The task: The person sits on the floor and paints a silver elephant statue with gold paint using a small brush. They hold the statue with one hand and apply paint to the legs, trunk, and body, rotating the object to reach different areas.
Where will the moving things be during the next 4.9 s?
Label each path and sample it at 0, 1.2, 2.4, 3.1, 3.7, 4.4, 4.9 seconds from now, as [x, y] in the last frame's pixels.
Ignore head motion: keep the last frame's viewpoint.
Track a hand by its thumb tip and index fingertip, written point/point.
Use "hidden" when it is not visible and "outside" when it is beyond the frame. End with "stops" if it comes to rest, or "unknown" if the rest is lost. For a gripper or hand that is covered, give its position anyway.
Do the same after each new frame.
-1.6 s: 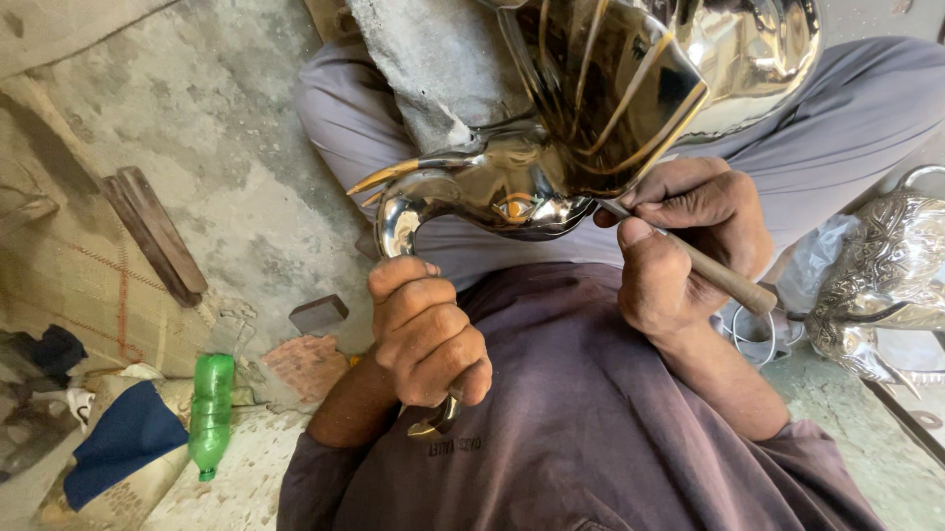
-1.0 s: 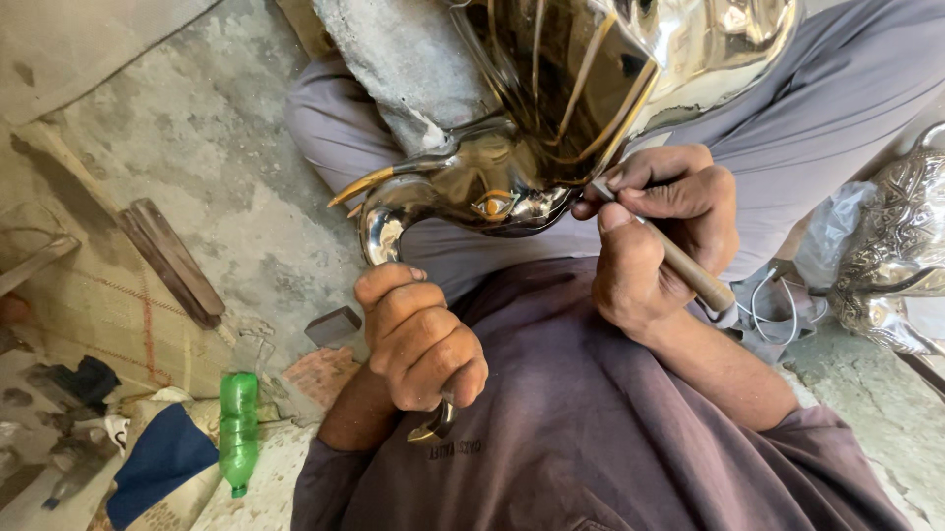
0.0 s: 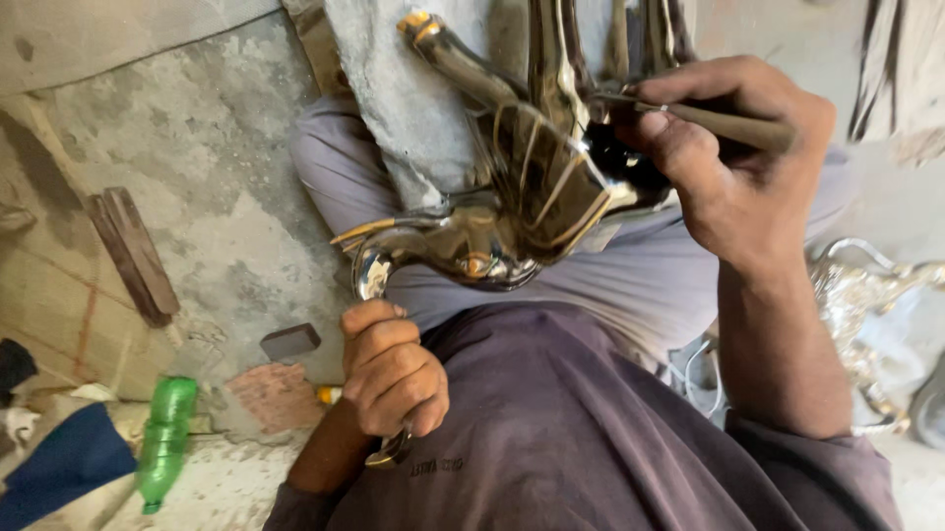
shiny silver elephant statue with gold accents: [569, 170] [587, 146] [583, 165] [567, 173] [561, 168] [568, 155] [572, 155]
small wooden-handled brush tool: [694, 117] outside [671, 63] [667, 98] [677, 128] [685, 108] [714, 116]
left hand: [431, 416]/[430, 371] [446, 367]/[452, 355] [450, 368]/[447, 362] [429, 409]/[441, 363] [412, 422]/[436, 367] [423, 399]/[434, 365] [424, 415]/[435, 365]
right hand: [666, 123]/[664, 100] outside [635, 73]/[628, 69] [630, 106]/[626, 100] [632, 129]/[633, 135] [645, 104]/[637, 111] [663, 115]/[657, 121]

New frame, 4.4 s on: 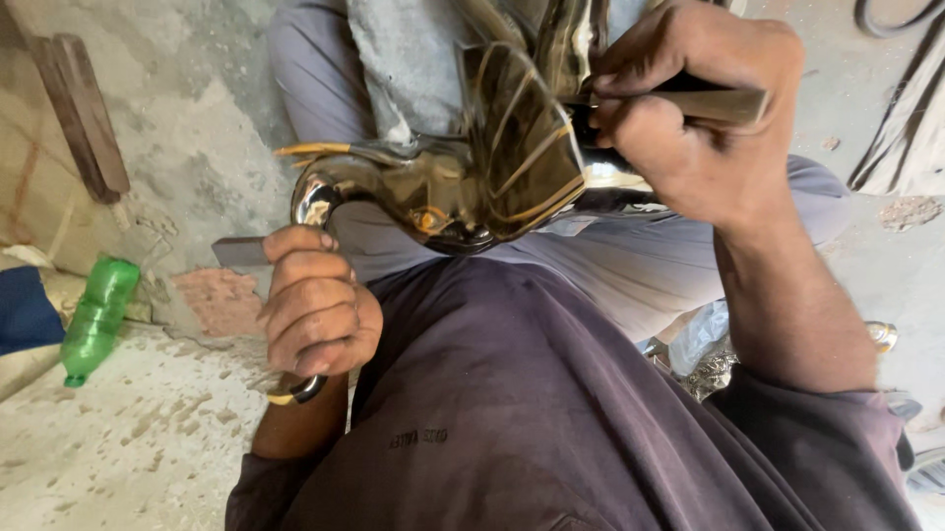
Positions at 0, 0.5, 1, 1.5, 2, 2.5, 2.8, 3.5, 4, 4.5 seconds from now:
shiny silver elephant statue with gold accents: [543, 125] [544, 127] [546, 132] [544, 134] [552, 127] [555, 130] [557, 131] [561, 132] stops
small wooden-handled brush tool: [672, 105] [701, 123] [699, 97] [688, 67] [699, 93] [721, 152] [666, 236] [652, 276] [658, 244] [660, 263]
left hand: [322, 347]/[352, 312] [318, 362]/[353, 313] [313, 369]/[351, 316] [316, 367]/[352, 317] [313, 369]/[351, 320] [304, 378]/[351, 317] [308, 372]/[352, 318] [306, 377]/[353, 319] [309, 374]/[355, 320] [303, 383]/[355, 321]
right hand: [631, 89]/[622, 95] [650, 108]/[643, 113] [664, 83]/[642, 90] [663, 75]/[642, 86] [664, 74]/[641, 90] [656, 139]/[664, 128] [614, 190]/[634, 185] [613, 226]/[629, 227] [613, 203]/[621, 195] [617, 214]/[626, 217]

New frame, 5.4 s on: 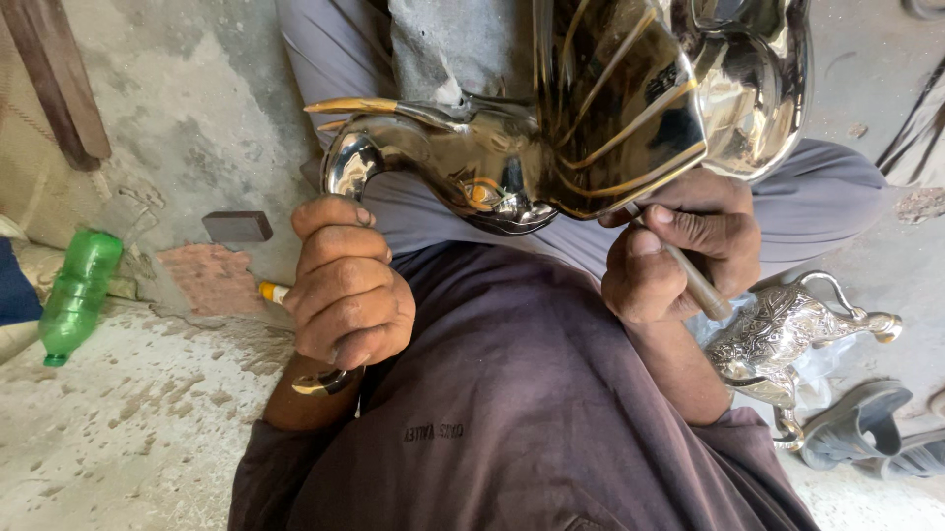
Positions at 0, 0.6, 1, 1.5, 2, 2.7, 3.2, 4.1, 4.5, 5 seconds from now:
shiny silver elephant statue with gold accents: [635, 100] [627, 95] [555, 111] [479, 56] [453, 45] [598, 115] [559, 105] [503, 92] [511, 100] [505, 85]
small wooden-handled brush tool: [679, 263] [662, 263] [886, 132] [788, 172] [763, 139] [757, 133] [720, 155] [700, 193] [686, 217] [666, 253]
left hand: [348, 364]/[390, 296] [356, 349]/[389, 293] [90, 238]/[224, 216] outside outside outside [504, 32]/outside outside outside outside
right hand: [658, 228]/[664, 211] [637, 231]/[643, 221] [867, 106]/[878, 63] [808, 131]/[800, 84] [760, 114]/[765, 98] [755, 99]/[760, 96] [714, 128]/[720, 125] [681, 171]/[687, 169] [668, 197]/[674, 198] [650, 230]/[659, 233]

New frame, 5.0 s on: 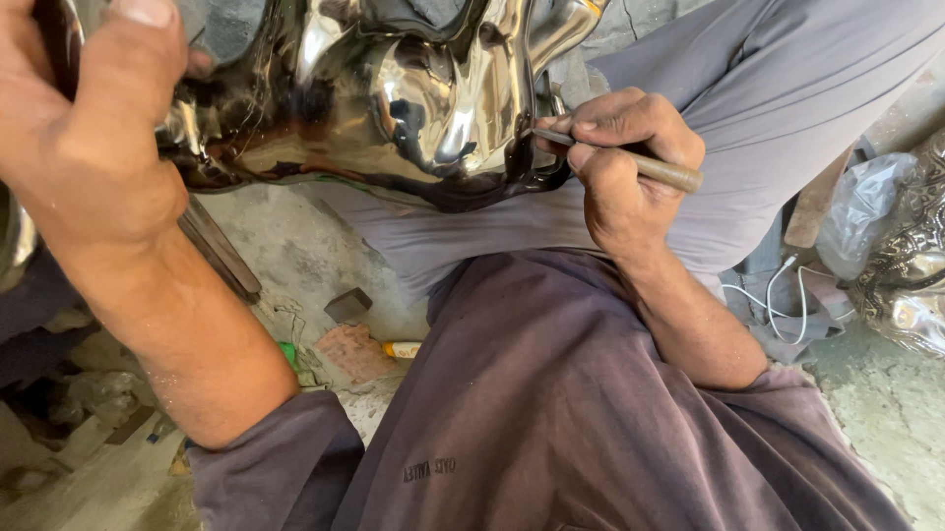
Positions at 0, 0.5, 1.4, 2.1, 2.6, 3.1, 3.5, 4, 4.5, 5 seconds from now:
shiny silver elephant statue with gold accents: [325, 96] [314, 90] [320, 98] [334, 64] [310, 15] [310, 7] [311, 20] [314, 29] [320, 42] [320, 57]
small wooden-handled brush tool: [617, 158] [618, 193] [597, 233] [673, 49] outside outside outside outside [639, 57] [627, 134]
left hand: [137, 31]/[132, 18] [127, 26]/[125, 22] [117, 31]/[116, 34] [169, 13]/[138, 0] outside outside outside outside outside [158, 4]/outside
right hand: [586, 143]/[590, 141] [586, 172]/[590, 172] [563, 201]/[569, 202] [631, 37]/[629, 25] outside outside outside outside [614, 54]/[597, 56] [603, 119]/[592, 117]

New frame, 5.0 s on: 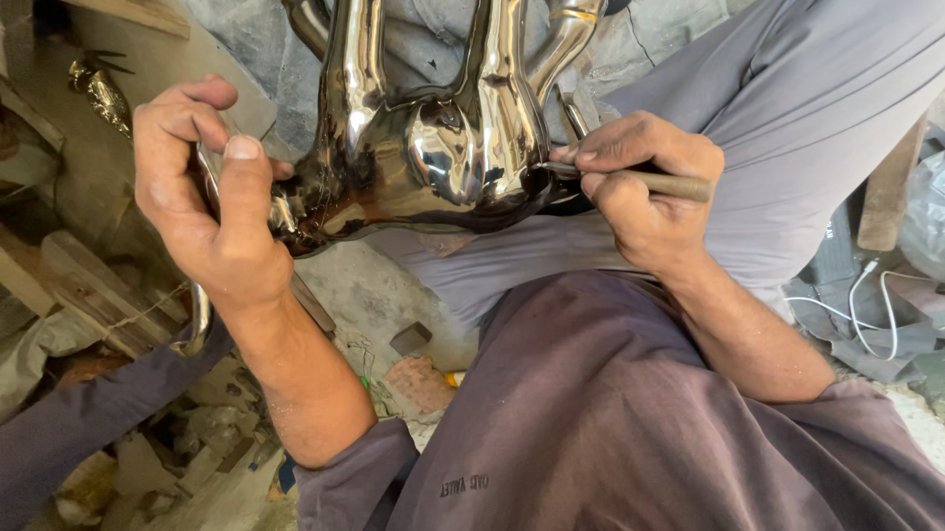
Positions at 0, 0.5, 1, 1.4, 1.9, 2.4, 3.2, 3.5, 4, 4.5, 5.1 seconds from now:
shiny silver elephant statue with gold accents: [357, 159] [348, 142] [358, 118] [363, 108] [368, 114] [371, 114] [306, 142] [342, 93] [316, 25] [250, 72] [211, 49]
small wooden-handled brush tool: [628, 180] [633, 190] [678, 125] [680, 113] [666, 148] [666, 168] outside outside [474, 109] outside outside
left hand: [244, 148]/[228, 136] [198, 88]/[191, 94] [236, 68]/[225, 76] [256, 71]/[242, 79] [270, 72]/[255, 84] [273, 66]/[258, 78] [286, 93]/[160, 43] [275, 83]/[150, 62] unknown
right hand: [604, 169]/[592, 169] [593, 179]/[612, 174] [631, 114]/[657, 102] [630, 102]/[648, 88] [626, 128]/[639, 130] [610, 151]/[625, 152] outside outside [422, 65]/[444, 74] outside outside

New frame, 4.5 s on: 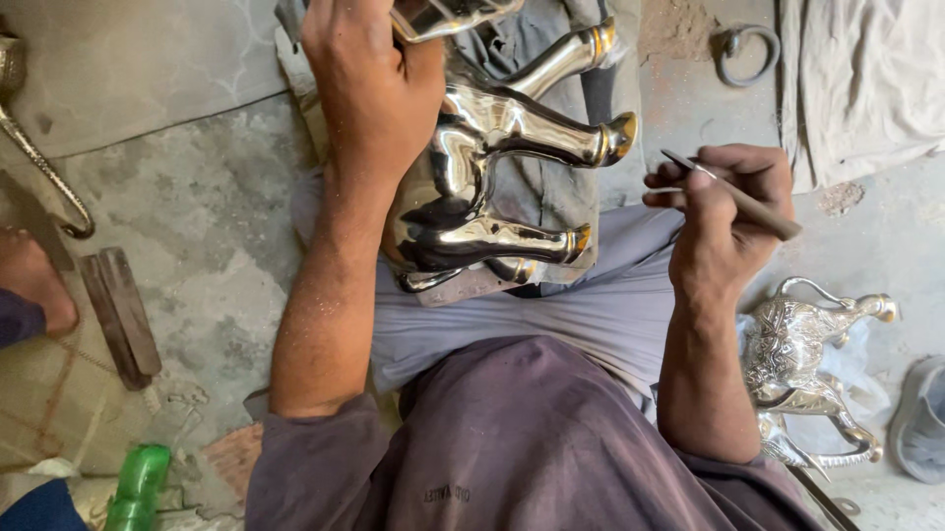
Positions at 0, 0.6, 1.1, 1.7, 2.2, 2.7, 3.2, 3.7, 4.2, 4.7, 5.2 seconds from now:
shiny silver elephant statue with gold accents: [461, 125] [474, 104] [466, 113] [467, 114] [464, 117] [473, 125] [480, 132] [489, 138] [496, 144] [490, 251] [506, 271]
small wooden-handled brush tool: [731, 193] [674, 158] [676, 175] [665, 185] [673, 176] [664, 138] [660, 164] [655, 193] [651, 225] [682, 122] [715, 138]
left hand: [427, 2]/outside outside outside outside [400, 9]/outside unknown
right hand: [698, 171]/[700, 152] [631, 139]/[655, 147] [631, 151]/[651, 156] [627, 159]/[646, 167] [626, 151]/[650, 155] [663, 148]/[649, 145] [659, 152]/[652, 156] unknown

